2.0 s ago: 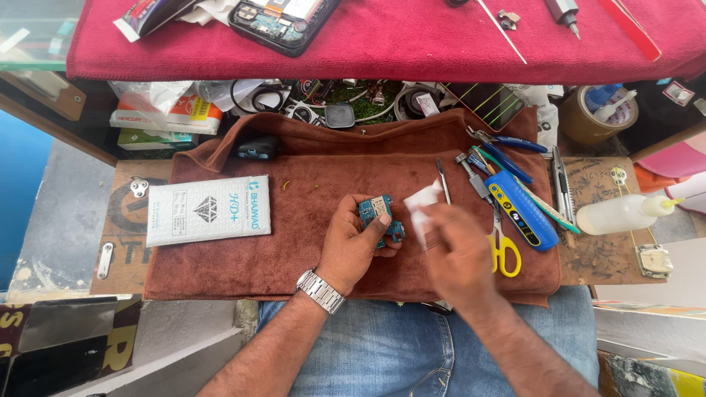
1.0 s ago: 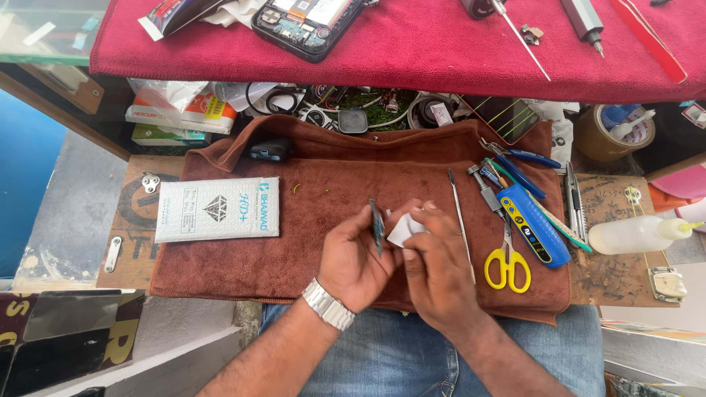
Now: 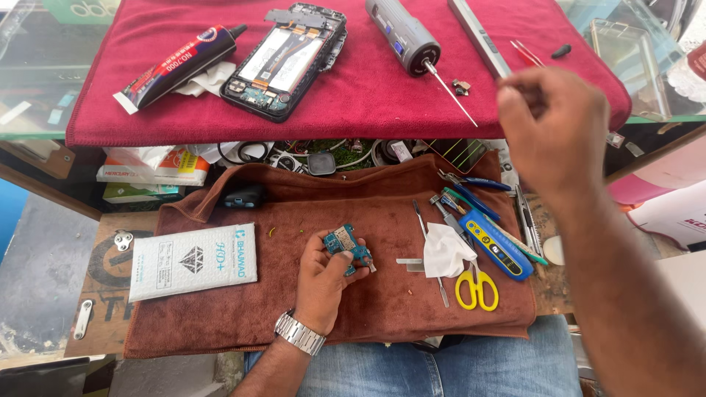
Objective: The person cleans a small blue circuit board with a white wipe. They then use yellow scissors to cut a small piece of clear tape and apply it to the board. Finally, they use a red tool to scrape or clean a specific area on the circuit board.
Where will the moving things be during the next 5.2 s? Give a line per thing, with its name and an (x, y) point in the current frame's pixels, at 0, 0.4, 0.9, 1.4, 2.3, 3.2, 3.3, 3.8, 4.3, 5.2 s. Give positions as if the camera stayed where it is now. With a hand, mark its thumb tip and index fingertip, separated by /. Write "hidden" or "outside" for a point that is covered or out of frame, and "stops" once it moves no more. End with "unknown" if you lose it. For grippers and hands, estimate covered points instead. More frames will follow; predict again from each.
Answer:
small blue circuit board: (347, 247) (349, 247) (350, 251) (354, 253) (358, 246) (366, 268) (366, 268) (367, 272) (367, 272) (293, 233)
small camera module with flex connector: (461, 88) (454, 87) (421, 184) (395, 258) (408, 255) (382, 271) (382, 271) (380, 279) (380, 279) (304, 226)
left hand: (347, 251)/(347, 232) (347, 256)/(345, 227) (354, 260)/(344, 230) (344, 246)/(342, 232) (349, 268)/(357, 245) (374, 274)/(368, 252) (374, 274)/(368, 253) (375, 280)/(367, 260) (376, 281)/(367, 260) (288, 235)/(281, 222)
right hand: (506, 89)/(505, 80) (463, 95)/(464, 89) (448, 206)/(455, 199) (401, 260)/(395, 250) (412, 260)/(413, 249) (389, 278)/(387, 267) (388, 279)/(387, 266) (387, 279)/(391, 257) (388, 279)/(392, 257) (365, 269)/(374, 258)

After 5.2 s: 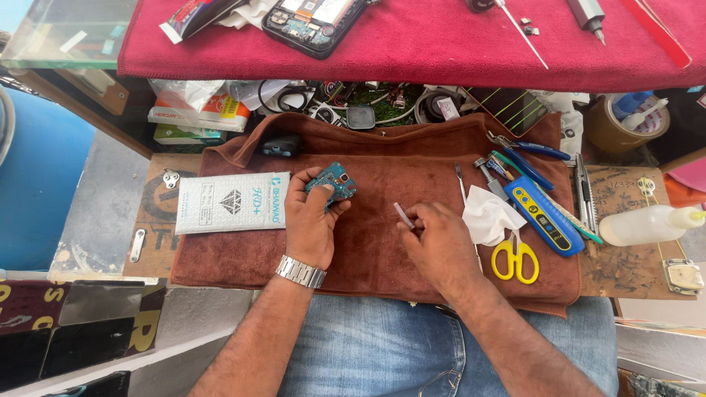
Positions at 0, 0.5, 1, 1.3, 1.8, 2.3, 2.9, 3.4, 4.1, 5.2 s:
small blue circuit board: (332, 184) (373, 198) (373, 197) (377, 199) (392, 209) (395, 212) (403, 219) stops
small camera module with flex connector: (343, 179) (390, 194) (390, 193) (394, 197) (407, 209) (411, 216) (417, 224) (419, 227) (417, 227) (413, 227)
tiny black camera module: (532, 31) (532, 31) (479, 123) (454, 166) (421, 224) (410, 227) (413, 233) stops
left hand: (327, 185)/(321, 172) (377, 200)/(363, 183) (371, 204)/(365, 179) (378, 208)/(365, 176) (394, 218)/(391, 200) (401, 226)/(398, 201) (404, 231)/(407, 210) (405, 235)/(411, 213) (404, 237)/(401, 219) (401, 235)/(390, 221)
right hand: (402, 228)/(413, 218) (497, 149)/(500, 149) (536, 23)/(541, 21) (593, 118)/(583, 130) (428, 228)/(426, 219) (413, 236)/(413, 226) (417, 235)/(424, 204) (418, 238)/(422, 202) (415, 238)/(419, 204) (416, 237)/(417, 208)

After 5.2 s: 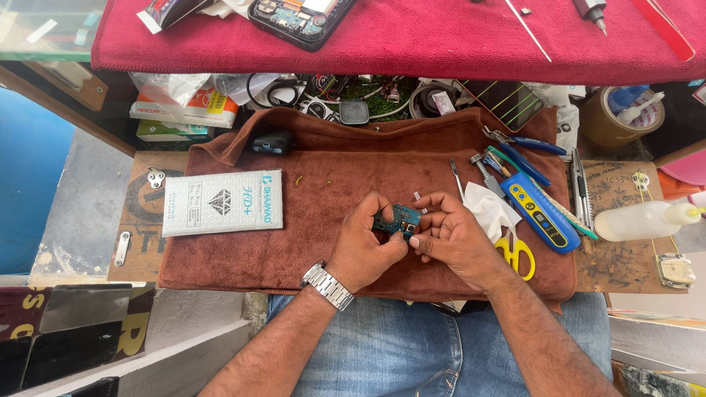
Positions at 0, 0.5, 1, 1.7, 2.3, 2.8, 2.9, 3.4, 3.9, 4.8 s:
small camera module with flex connector: (410, 227) (409, 220) (410, 221) (406, 219) hidden hidden hidden (411, 237) (410, 241) (407, 243)
tiny black camera module: (525, 11) (525, 11) hidden hidden hidden (414, 229) (415, 229) (415, 227) (410, 224) (409, 229)
left hand: (398, 236)/(387, 222) (400, 224)/(389, 211) (402, 223)/(389, 190) (398, 221)/(386, 189) (407, 228)/(409, 223) (409, 227)/(409, 223) (409, 228)/(410, 222) (405, 230)/(404, 202) (405, 228)/(402, 213) (407, 228)/(400, 217)
right hand: (414, 238)/(414, 207) (429, 218)/(428, 199) outside outside (420, 229)/(434, 214) (424, 234)/(421, 224) (425, 233)/(419, 227) (423, 229)/(425, 220) (417, 232)/(416, 222) (413, 235)/(413, 229)

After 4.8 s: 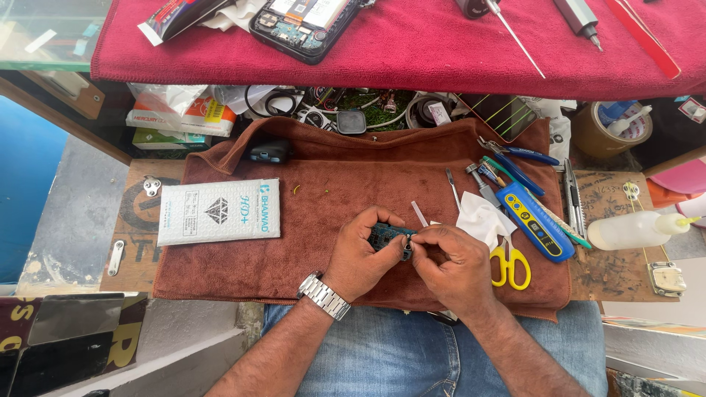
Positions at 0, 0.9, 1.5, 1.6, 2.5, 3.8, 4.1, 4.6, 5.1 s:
small blue circuit board: (392, 239) (388, 234) (374, 224) (376, 223) (383, 225) (392, 245) stops
squeeze bottle with yellow nozzle: (632, 230) (632, 230) (632, 230) (632, 230) (632, 230) (496, 282) (469, 272) (453, 260) (653, 247)
left hand: (406, 239)/(399, 228) (403, 240)/(392, 232) (389, 240)/(373, 240) (389, 230)/(374, 224) (397, 247)/(379, 195) (369, 231)/(376, 203) (392, 271)/(382, 197) stops
right hand: (412, 246)/(412, 240) (414, 250)/(413, 237) (419, 212)/(420, 203) (418, 210)/(419, 201) (450, 98)/(447, 92) (488, 302)/(502, 255) (461, 291)/(473, 245) (447, 279)/(461, 232) (627, 245)/(688, 240)

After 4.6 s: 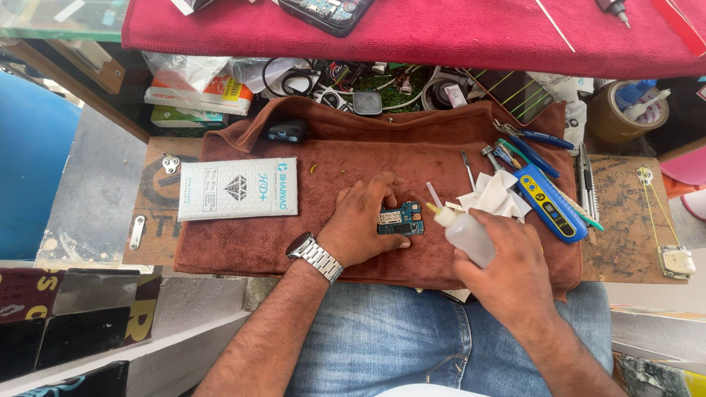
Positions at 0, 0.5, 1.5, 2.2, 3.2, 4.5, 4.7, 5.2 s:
white wipe: (498, 194) (498, 194) (508, 257) (413, 228) hidden (433, 238) (422, 229) (413, 228)
squeeze bottle with yellow nozzle: (468, 236) (666, 227) (649, 225) stops
left hand: (405, 246)/(398, 180) (403, 244)/(396, 180) (383, 245)/(400, 209) (393, 257)/(404, 208) (397, 257)/(404, 209) stops
right hand: (460, 255)/(475, 210) (638, 225)/(699, 220) (516, 234)/(524, 247) (432, 249)/(413, 235) (429, 244)/(421, 232) (419, 236)/(416, 229) (428, 237)/(427, 229) (420, 240)/(415, 227)

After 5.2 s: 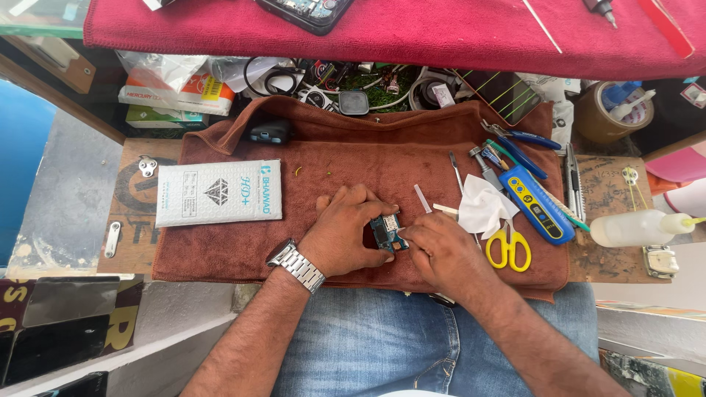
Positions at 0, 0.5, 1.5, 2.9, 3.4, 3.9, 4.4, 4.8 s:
white wipe: (403, 234) (403, 237) (442, 207) (435, 212) stops
left hand: (389, 264)/(394, 213) (388, 265)/(394, 214) (400, 269)/(407, 219) (174, 52)/(262, 12) (340, 38)/(342, 31) (316, 37)/(317, 35) (312, 32)/(314, 27) (302, 36)/(304, 31)
right hand: (410, 246)/(405, 233) (411, 248)/(408, 237) (459, 214)/(458, 201) (443, 245)/(456, 227) (443, 247)/(459, 229) (446, 249)/(461, 229) stops

